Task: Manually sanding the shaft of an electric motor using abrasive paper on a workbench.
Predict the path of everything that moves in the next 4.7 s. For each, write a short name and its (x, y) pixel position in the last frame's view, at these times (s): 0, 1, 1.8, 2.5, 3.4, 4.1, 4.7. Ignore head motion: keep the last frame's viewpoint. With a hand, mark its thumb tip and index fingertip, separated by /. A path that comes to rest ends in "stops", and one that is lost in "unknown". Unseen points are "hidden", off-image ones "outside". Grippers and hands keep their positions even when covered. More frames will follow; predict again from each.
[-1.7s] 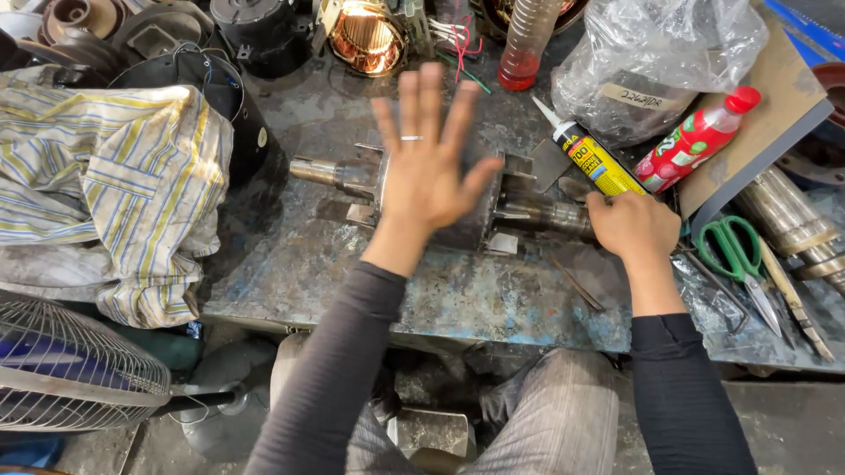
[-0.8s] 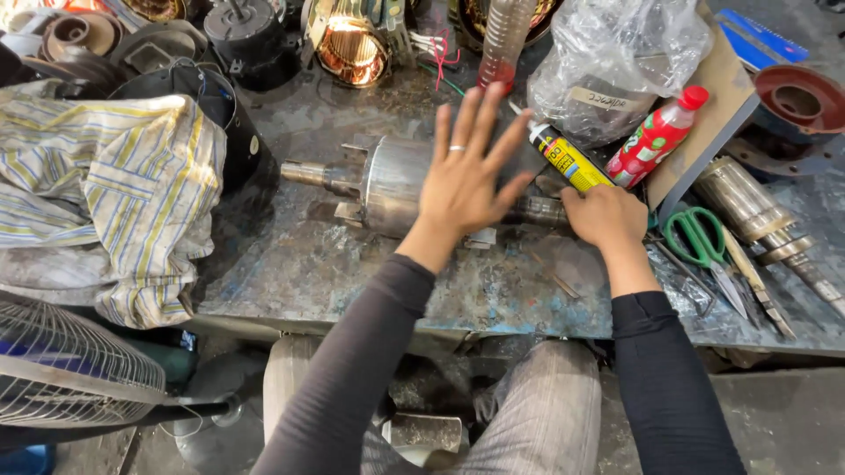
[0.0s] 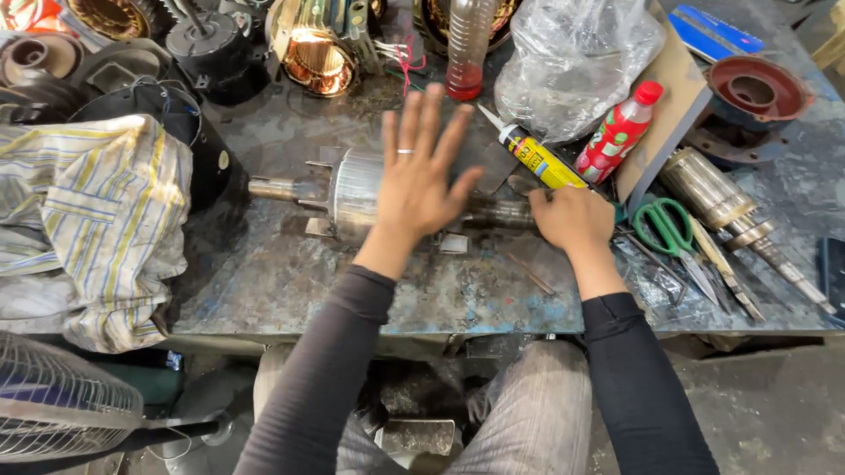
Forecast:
steel motor rotor with shaft: (389, 198) (391, 210) (397, 222) (380, 237) (386, 250) (391, 257) (380, 237)
gray sandpaper sheet: (432, 161) (318, 176) hidden hidden hidden hidden hidden
left hand: (479, 167)/(461, 103) (364, 167)/(323, 112) (421, 184)/(396, 160) (441, 231)/(420, 196) (376, 197)/(359, 195) (400, 202)/(381, 207) (436, 225)/(411, 188)
right hand: (537, 190)/(559, 224) (544, 204)/(550, 237) (558, 217)/(559, 247) (551, 245)/(554, 258) (551, 252)/(552, 267) (550, 256)/(553, 272) (558, 240)/(558, 261)

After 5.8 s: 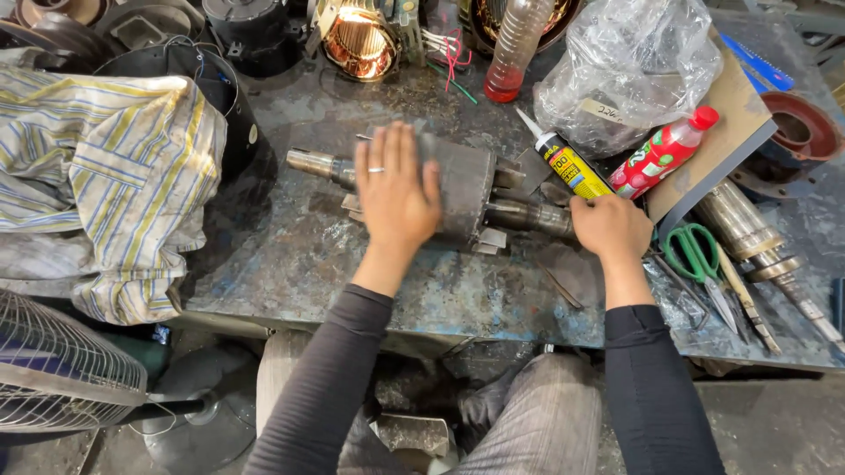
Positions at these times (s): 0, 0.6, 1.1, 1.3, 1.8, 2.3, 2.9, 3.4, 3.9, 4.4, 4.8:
steel motor rotor with shaft: (440, 193) (448, 175) (446, 158) (437, 156) (440, 158) (439, 160) (436, 160) (439, 161) (440, 168) stops
gray sandpaper sheet: hidden hidden (426, 182) (468, 185) (469, 182) (474, 212) (448, 195) (471, 184) (456, 171) (432, 161) (391, 171)
left hand: (442, 167)/(419, 128) (458, 160)/(438, 119) (470, 189)/(438, 126) (497, 209)/(480, 139) (494, 206)/(475, 135) (498, 245)/(498, 177) (476, 220)/(457, 150) (497, 194)/(479, 138) (476, 180)/(472, 129) (455, 171)/(453, 122) (413, 167)/(411, 115)
right hand: (577, 197)/(590, 216) (590, 172)/(591, 189) (591, 164)/(592, 181) (595, 163)/(587, 179) (590, 170)/(590, 189) (591, 173)/(591, 181) (591, 174)/(590, 182) (593, 174)/(593, 180) (593, 180)/(591, 188) (592, 181)/(590, 193) (591, 183)/(589, 196)

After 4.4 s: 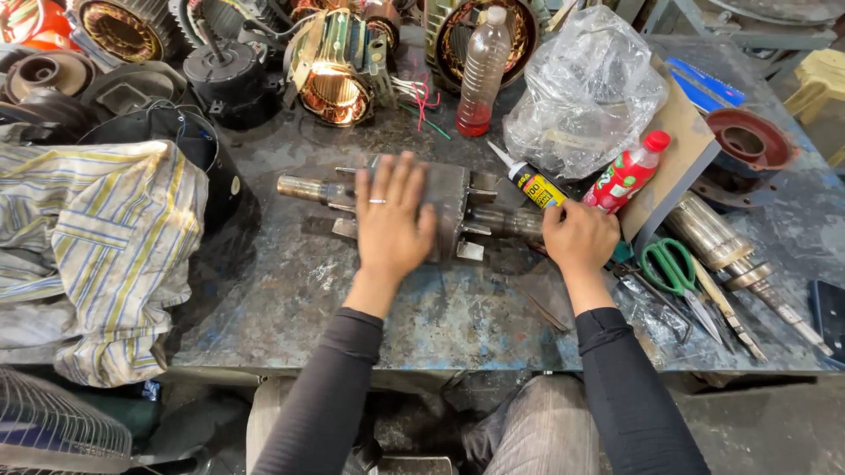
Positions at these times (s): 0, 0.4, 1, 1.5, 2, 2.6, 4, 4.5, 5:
gray sandpaper sheet: (407, 203) (368, 216) (390, 216) (448, 226) (409, 224) (411, 228) (370, 205) (372, 219) (385, 227)
left hand: (430, 211)/(424, 166) (389, 210)/(383, 162) (422, 219)/(412, 173) (466, 237)/(463, 189) (439, 229)/(420, 181) (449, 234)/(428, 183) (401, 196)/(391, 158) (407, 211)/(396, 169) (417, 225)/(411, 180)
right hand: (563, 210)/(563, 221) (562, 212)/(562, 225) (560, 217)/(562, 228) (559, 216)/(560, 227) (561, 218)/(560, 227) (561, 218)/(560, 226) stops

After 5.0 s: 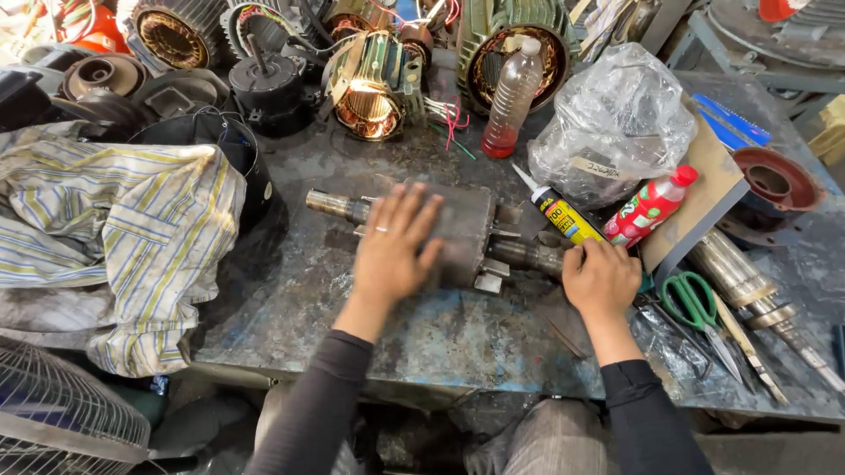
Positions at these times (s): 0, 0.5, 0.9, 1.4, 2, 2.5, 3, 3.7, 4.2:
steel motor rotor with shaft: (442, 232) (442, 231) (433, 228) (433, 230) (430, 247) (425, 268) (416, 280) (413, 294) (412, 299)
gray sandpaper sheet: (412, 239) (417, 240) (471, 238) (467, 237) (445, 251) (423, 265) (428, 273) hidden hidden
left hand: (443, 239)/(440, 195) (451, 245)/(447, 201) (492, 239)/(486, 196) (488, 240)/(479, 195) (467, 246)/(460, 204) (452, 258)/(448, 220) (458, 264)/(451, 235) (409, 240)/(395, 230) (417, 245)/(397, 244)
right hand: (583, 248)/(583, 256) (582, 250)/(583, 256) (578, 250)/(583, 256) (578, 253)/(583, 261) (577, 271)/(583, 281) (570, 289)/(580, 301) (562, 308)/(576, 323) (554, 318)/(562, 340) (556, 322)/(562, 344)

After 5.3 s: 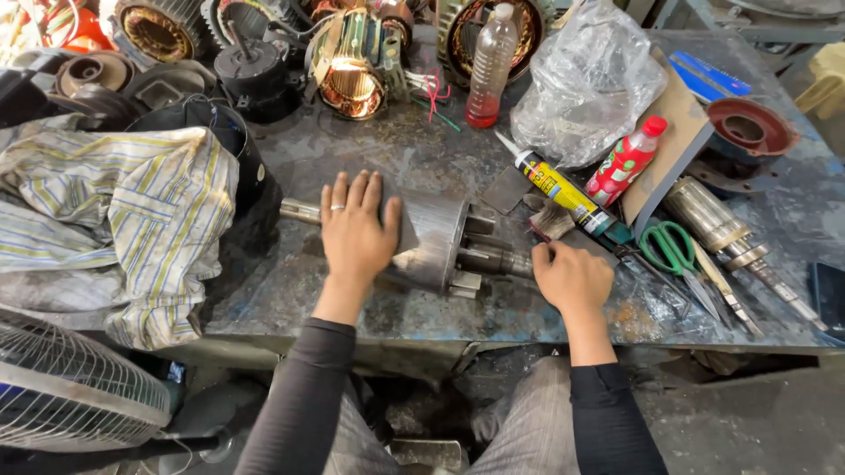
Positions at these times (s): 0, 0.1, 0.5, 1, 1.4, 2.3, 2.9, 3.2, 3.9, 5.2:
steel motor rotor with shaft: (413, 239) (415, 235) (423, 222) (429, 201) (432, 187) stops
gray sandpaper sheet: (375, 223) (410, 227) (374, 214) (380, 217) (421, 205) (416, 202) (412, 199) (464, 204) (464, 197) (442, 181)
left hand: (404, 205)/(385, 177) (440, 218)/(423, 184) (396, 210)/(378, 170) (406, 218)/(389, 174) (447, 208)/(439, 164) (471, 212)/(459, 169) (437, 197)/(429, 155) (481, 220)/(474, 167) (486, 203)/(474, 156) (477, 160)/(456, 144)
right hand: (545, 248)/(549, 268) (546, 245)/(552, 268) (544, 231)/(546, 248) (551, 204)/(555, 214) (552, 190)/(557, 199) (548, 194)/(558, 205) stops

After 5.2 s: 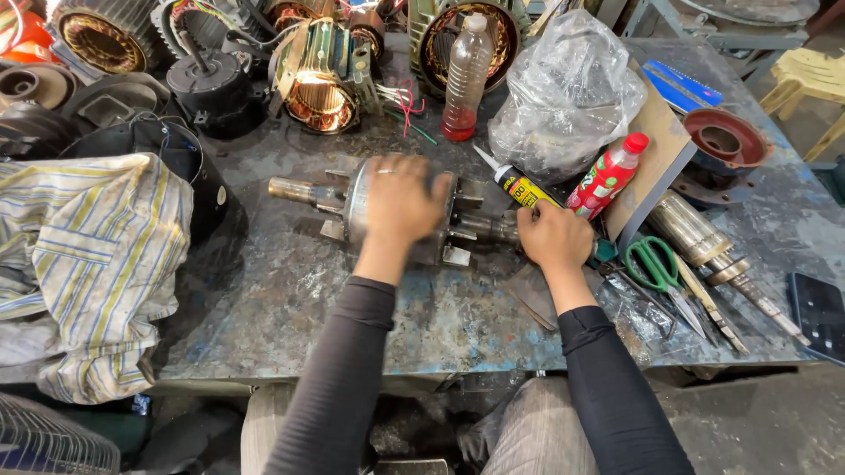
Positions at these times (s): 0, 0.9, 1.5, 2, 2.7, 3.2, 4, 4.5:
gray sandpaper sheet: (416, 202) (435, 206) (449, 200) (448, 186) (463, 168) (447, 165) hidden hidden
left hand: (452, 180)/(430, 163) (467, 205)/(456, 170) (477, 197)/(470, 166) (484, 188)/(463, 153) (505, 188)/(491, 132) (496, 178)/(468, 120) (427, 163)/(399, 112) (467, 181)/(448, 121)

